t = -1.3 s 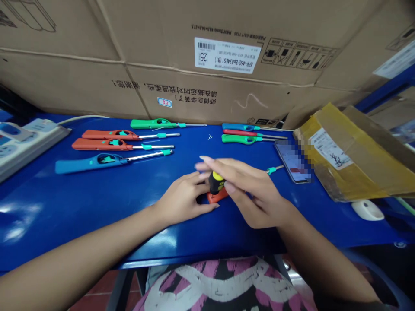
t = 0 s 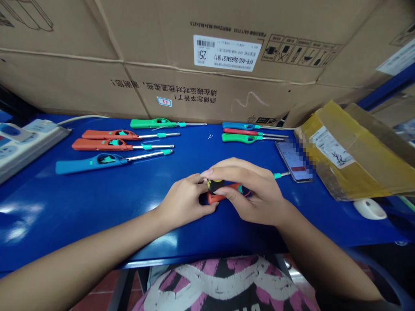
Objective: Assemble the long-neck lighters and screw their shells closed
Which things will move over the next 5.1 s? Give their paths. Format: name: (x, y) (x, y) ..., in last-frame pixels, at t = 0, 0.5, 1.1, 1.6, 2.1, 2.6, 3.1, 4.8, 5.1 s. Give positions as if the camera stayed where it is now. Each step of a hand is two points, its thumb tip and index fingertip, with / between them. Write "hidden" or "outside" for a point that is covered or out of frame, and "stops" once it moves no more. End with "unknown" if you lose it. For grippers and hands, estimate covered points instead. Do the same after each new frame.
black and yellow screwdriver: (215, 185) (255, 140) (218, 157) (219, 155) (219, 155) (219, 155) (219, 155) (229, 153) (234, 152)
orange long-neck lighter: (230, 191) (218, 192) (212, 188) (200, 167) (205, 178) (208, 182) (210, 184) (246, 127) (246, 127)
blue lighter body shell: (93, 163) (93, 163) (93, 163) (93, 163) (93, 163) (93, 163) (93, 163) hidden (112, 156)
left hand: (213, 200)/(212, 195) (188, 200)/(196, 188) (206, 194)/(209, 184) (197, 176)/(202, 163) (206, 186)/(213, 174) (208, 189)/(215, 176) (209, 190)/(216, 178) unknown
right hand: (221, 188)/(204, 180) (274, 137)/(290, 122) (235, 154)/(225, 147) (243, 161)/(239, 156) (229, 175)/(226, 168) (230, 178)/(225, 175) (228, 180)/(225, 181) (245, 161)/(233, 148) (248, 161)/(238, 151)

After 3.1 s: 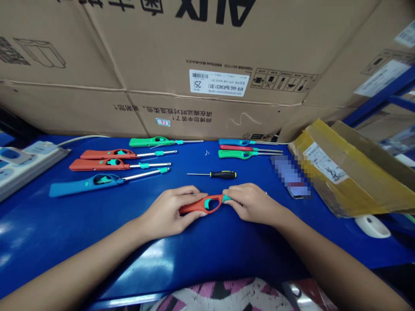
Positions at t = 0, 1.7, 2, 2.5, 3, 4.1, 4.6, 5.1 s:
black and yellow screwdriver: (215, 175) (225, 171) (230, 170) (231, 166) stops
orange long-neck lighter: (206, 204) (240, 144) stops
blue lighter body shell: (88, 184) hidden (108, 177) (168, 204) (212, 197) (208, 203) (206, 203) (207, 198)
blue lighter cover shell: hidden hidden hidden hidden hidden (207, 187) (196, 189) (200, 182)
teal plastic trigger: (104, 180) hidden hidden hidden hidden (221, 198) stops
metal lighter neck with wires and igniter: (145, 175) hidden (146, 174) (214, 205) (265, 202) (239, 198) (240, 198) (237, 194)
clear gas tank: hidden hidden hidden hidden hidden (197, 205) (195, 206) (197, 197)
right hand: (224, 199)/(222, 200) (241, 179)/(229, 165) (244, 179)/(234, 169) (245, 175)/(236, 166) (245, 172)/(237, 163) (226, 207)/(224, 194) (236, 203)/(235, 200) (235, 197)/(236, 199)

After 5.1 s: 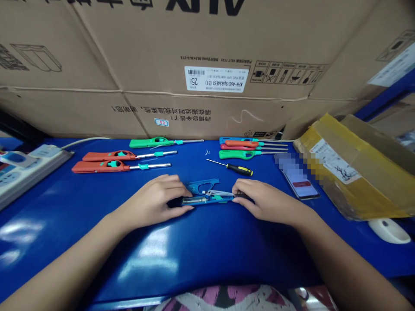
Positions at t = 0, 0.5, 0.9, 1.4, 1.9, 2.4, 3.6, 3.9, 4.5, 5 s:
blue lighter body shell: (206, 200) (205, 199) (206, 205) (202, 206) (206, 214) (206, 215) (208, 214) (209, 213) (210, 210) (210, 210)
blue lighter cover shell: (200, 185) (200, 185) (200, 185) (200, 185) (200, 185) (196, 185) (204, 176) stops
teal plastic trigger: (219, 199) (218, 216) (218, 216) (217, 217) (221, 194) (225, 193) (221, 196) (215, 199) (216, 196) (207, 195)
metal lighter neck with wires and igniter: (237, 196) (232, 189) (238, 198) (219, 195) (219, 195) (239, 199) (234, 194) (225, 194) (239, 186) (246, 193)
left hand: (191, 209)/(193, 199) (190, 207)/(193, 197) (191, 218)/(189, 209) (191, 215)/(190, 205) (190, 225)/(196, 221) (183, 189)/(187, 180) (198, 223)/(197, 210) (197, 223)/(200, 211) (221, 200)/(217, 193) (205, 191)/(206, 191)
right hand: (235, 199)/(237, 201) (232, 193)/(230, 191) (242, 200)/(231, 197) (221, 221)/(227, 220) (226, 200)/(226, 196) (241, 198)/(243, 200) (227, 199)/(229, 197) (224, 199)/(224, 197) (239, 188)/(238, 189) (246, 194)/(245, 194)

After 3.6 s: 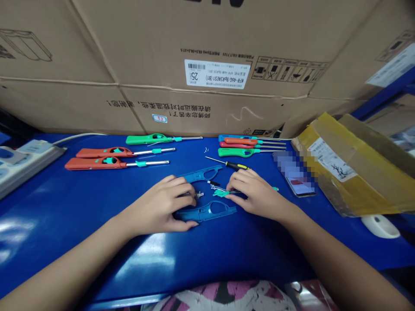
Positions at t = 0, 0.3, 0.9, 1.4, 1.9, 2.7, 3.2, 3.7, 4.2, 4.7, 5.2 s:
blue lighter body shell: (207, 212) (209, 211) (210, 208) (210, 208) (210, 208) (210, 208) (215, 209) (219, 210) (224, 212) stops
teal plastic trigger: (220, 194) (214, 197) (216, 193) (207, 193) (204, 189) (206, 196) (214, 203) (244, 174) (255, 181) (253, 181) (259, 182)
metal lighter neck with wires and igniter: (233, 192) (225, 192) (238, 184) (245, 191) (239, 190) (242, 192) (256, 196) stops
left hand: (197, 221)/(196, 208) (197, 221)/(199, 209) (220, 198)/(216, 190) (205, 189)/(205, 188) (204, 193)/(208, 189) (206, 200)/(213, 189) (215, 209)/(220, 194) (217, 218)/(220, 202) (225, 200)/(228, 188) (230, 183)/(233, 183) (229, 186)/(234, 184)
right hand: (226, 197)/(228, 195) (224, 196)/(223, 195) (238, 186)/(238, 187) (246, 191)/(245, 192) (229, 187)/(228, 186) (236, 189)/(234, 189) (218, 206)/(213, 198) (247, 179)/(239, 171) (255, 184)/(248, 187) (255, 182)/(243, 181) (252, 186)/(252, 189)

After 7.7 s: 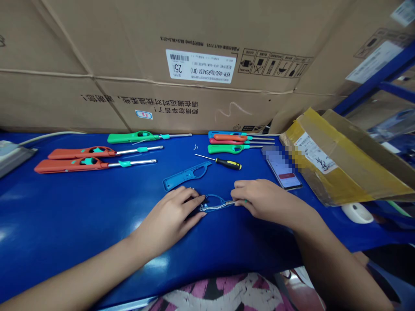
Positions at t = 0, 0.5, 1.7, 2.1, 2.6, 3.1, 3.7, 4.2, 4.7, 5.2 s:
blue lighter body shell: (209, 205) (210, 203) (209, 205) (207, 206) (206, 211) (204, 213) (204, 213) (201, 216) (203, 207) (201, 206)
teal plastic trigger: hidden (241, 194) (227, 184) (218, 195) (212, 205) (211, 203) (212, 203) (214, 202) (214, 200) (216, 195)
left hand: (203, 213)/(208, 199) (203, 211)/(208, 198) (199, 205)/(205, 201) (199, 207)/(206, 202) (201, 209)/(209, 203) (204, 204)/(210, 203) (205, 204)/(206, 202) (210, 219)/(212, 199) (204, 212)/(212, 197) (202, 211)/(207, 190)
right hand: (239, 201)/(243, 207) (227, 203)/(232, 204) (223, 190)/(220, 184) (220, 200)/(215, 193) (214, 209)/(207, 201) (214, 209)/(210, 203) (214, 210)/(211, 204) (216, 209)/(211, 202) (216, 206)/(212, 200) (218, 202)/(213, 196)

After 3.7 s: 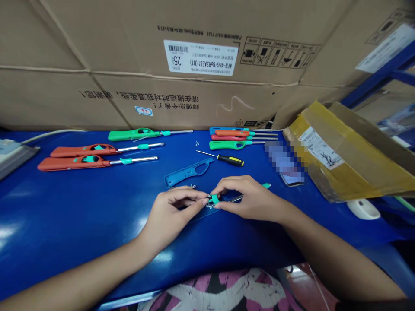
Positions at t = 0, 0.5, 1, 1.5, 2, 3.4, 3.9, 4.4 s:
blue lighter body shell: (206, 210) (203, 213) (205, 204) (203, 202) (201, 203) (207, 200) stops
teal plastic trigger: (214, 200) (216, 199) (216, 197) (218, 192) (213, 195) (211, 198) (211, 202) (211, 203)
left hand: (207, 200)/(209, 198) (212, 216)/(214, 195) (207, 209)/(214, 194) (205, 208)/(209, 187) (206, 208)/(211, 192) (204, 208)/(213, 189) (206, 209)/(211, 193) (207, 204)/(211, 197)
right hand: (216, 206)/(213, 201) (219, 205)/(214, 199) (218, 202)/(214, 196) (220, 198)/(216, 192) (216, 200)/(209, 197) (222, 199)/(217, 192) (221, 203)/(216, 198) (216, 207)/(217, 204)

